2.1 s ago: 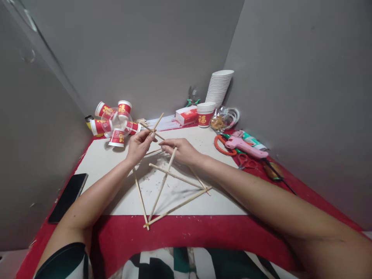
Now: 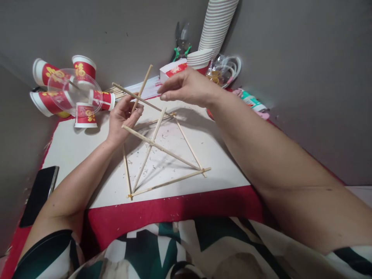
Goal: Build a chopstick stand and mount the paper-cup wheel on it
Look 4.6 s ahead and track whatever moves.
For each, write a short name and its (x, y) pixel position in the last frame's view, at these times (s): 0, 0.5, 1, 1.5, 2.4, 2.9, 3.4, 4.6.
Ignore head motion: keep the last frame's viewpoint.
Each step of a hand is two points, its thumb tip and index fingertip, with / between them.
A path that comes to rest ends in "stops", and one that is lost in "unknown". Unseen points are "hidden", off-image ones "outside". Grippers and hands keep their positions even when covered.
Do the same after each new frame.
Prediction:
crossed chopstick pair: (138, 98) (141, 99) (145, 100) (152, 95) (158, 105) (162, 108) (161, 109) (168, 107)
square chopstick frame with upright cross: (156, 155) (156, 155) (156, 155) (159, 154) (154, 167) (157, 169) (158, 170) (162, 162)
left hand: (144, 109)/(140, 99) (122, 129)/(118, 121) (124, 138)/(122, 134) (121, 137)/(118, 130) (121, 136)/(122, 135) (126, 138)/(128, 138) (127, 139)/(127, 135) (127, 140)/(125, 132)
right hand: (159, 102)/(158, 96) (171, 121)/(171, 116) (172, 122)/(172, 121) (172, 120)/(172, 119) (124, 138)/(126, 137) (125, 142)/(129, 140) (123, 142)/(130, 141) (126, 142)/(129, 141)

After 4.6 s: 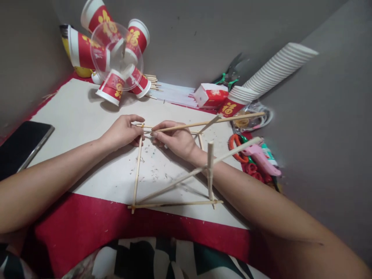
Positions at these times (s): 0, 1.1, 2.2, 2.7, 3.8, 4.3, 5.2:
crossed chopstick pair: (215, 120) (195, 117) (205, 118) (217, 94) (203, 96) stops
pink hot glue gun: (259, 157) (255, 145) (221, 153) (180, 141) (165, 138) stops
left hand: (147, 132)/(147, 122) (155, 134)/(155, 136) (155, 135)/(156, 137) (161, 122)/(160, 123) (155, 124)/(158, 124) (155, 124)/(159, 124) (154, 124)/(163, 122)
right hand: (151, 134)/(152, 135) (255, 152)/(261, 148) (209, 165)/(202, 167) (169, 154)/(156, 139) (156, 147)/(148, 135) stops

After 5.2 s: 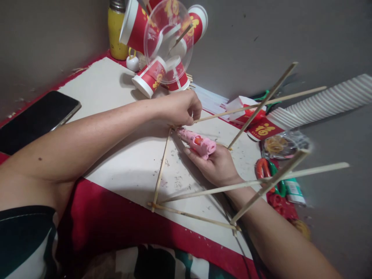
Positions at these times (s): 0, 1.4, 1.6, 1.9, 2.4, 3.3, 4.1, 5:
crossed chopstick pair: (262, 104) (260, 103) (267, 102) (256, 105) (252, 112) (247, 121) (255, 123) (254, 124)
square chopstick frame with upright cross: (209, 188) (209, 188) (209, 188) (209, 188) (209, 188) (208, 177) (214, 173) (209, 172)
pink hot glue gun: (198, 143) (263, 171) (268, 178) (272, 184) (320, 200) stops
left hand: (187, 124)/(197, 124) (189, 125)/(192, 125) (191, 125)/(193, 125) (191, 123)/(190, 123) (188, 127)/(188, 127) (175, 137)/(164, 135) (175, 131)/(175, 130) (173, 119)/(175, 114)
right hand: (185, 150)/(180, 134) (242, 181)/(227, 166) unknown

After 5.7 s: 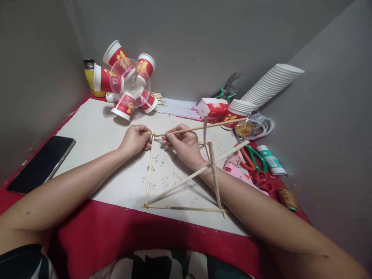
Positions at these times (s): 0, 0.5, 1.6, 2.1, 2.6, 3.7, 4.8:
left hand: (150, 133)/(152, 136) (151, 133)/(152, 136) (152, 136)/(153, 139) (152, 136)/(152, 139) (153, 136)/(153, 140) (156, 142)/(156, 136) (153, 135)/(155, 137)
right hand: (163, 132)/(169, 136) (163, 132)/(169, 136) (162, 134)/(168, 137) (162, 138)/(162, 138) stops

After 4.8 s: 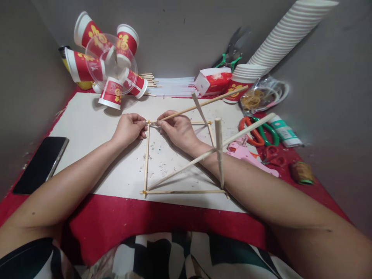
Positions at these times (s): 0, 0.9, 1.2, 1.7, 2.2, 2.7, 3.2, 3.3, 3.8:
crossed chopstick pair: (198, 106) (192, 104) (195, 104) (194, 103) (195, 104) (190, 107) stops
square chopstick frame with upright cross: (192, 160) (188, 159) (191, 158) (193, 159) (188, 155) (181, 155) (183, 152) (182, 152) (185, 153)
left hand: (145, 123)/(147, 125) (143, 125)/(147, 127) (143, 126)/(146, 128) (144, 126)/(147, 128) (143, 125)/(147, 120) (145, 126)/(142, 113) (148, 130)/(145, 115) (149, 131)/(146, 115) (149, 133)/(150, 121)

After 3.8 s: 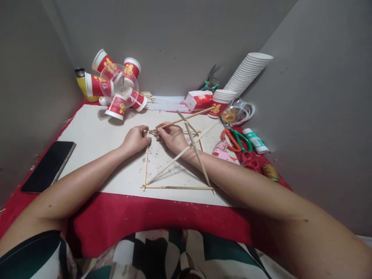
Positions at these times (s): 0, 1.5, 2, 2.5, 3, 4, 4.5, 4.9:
crossed chopstick pair: (184, 119) (177, 117) (179, 111) (175, 108) (177, 105) (182, 108) stops
pink hot glue gun: (224, 153) (224, 153) (224, 153) (224, 153) (224, 153) (235, 154) (247, 142) (260, 129)
left hand: (149, 140)/(149, 130) (177, 123)/(180, 122) (178, 115)/(176, 115) (187, 116)/(184, 112) (192, 113)/(187, 114) (189, 118)/(187, 119) stops
right hand: (155, 129)/(155, 130) (151, 134)/(151, 135) (207, 135)/(200, 134) (202, 130)/(197, 125) (201, 129)/(195, 129) (231, 161)/(236, 156) unknown

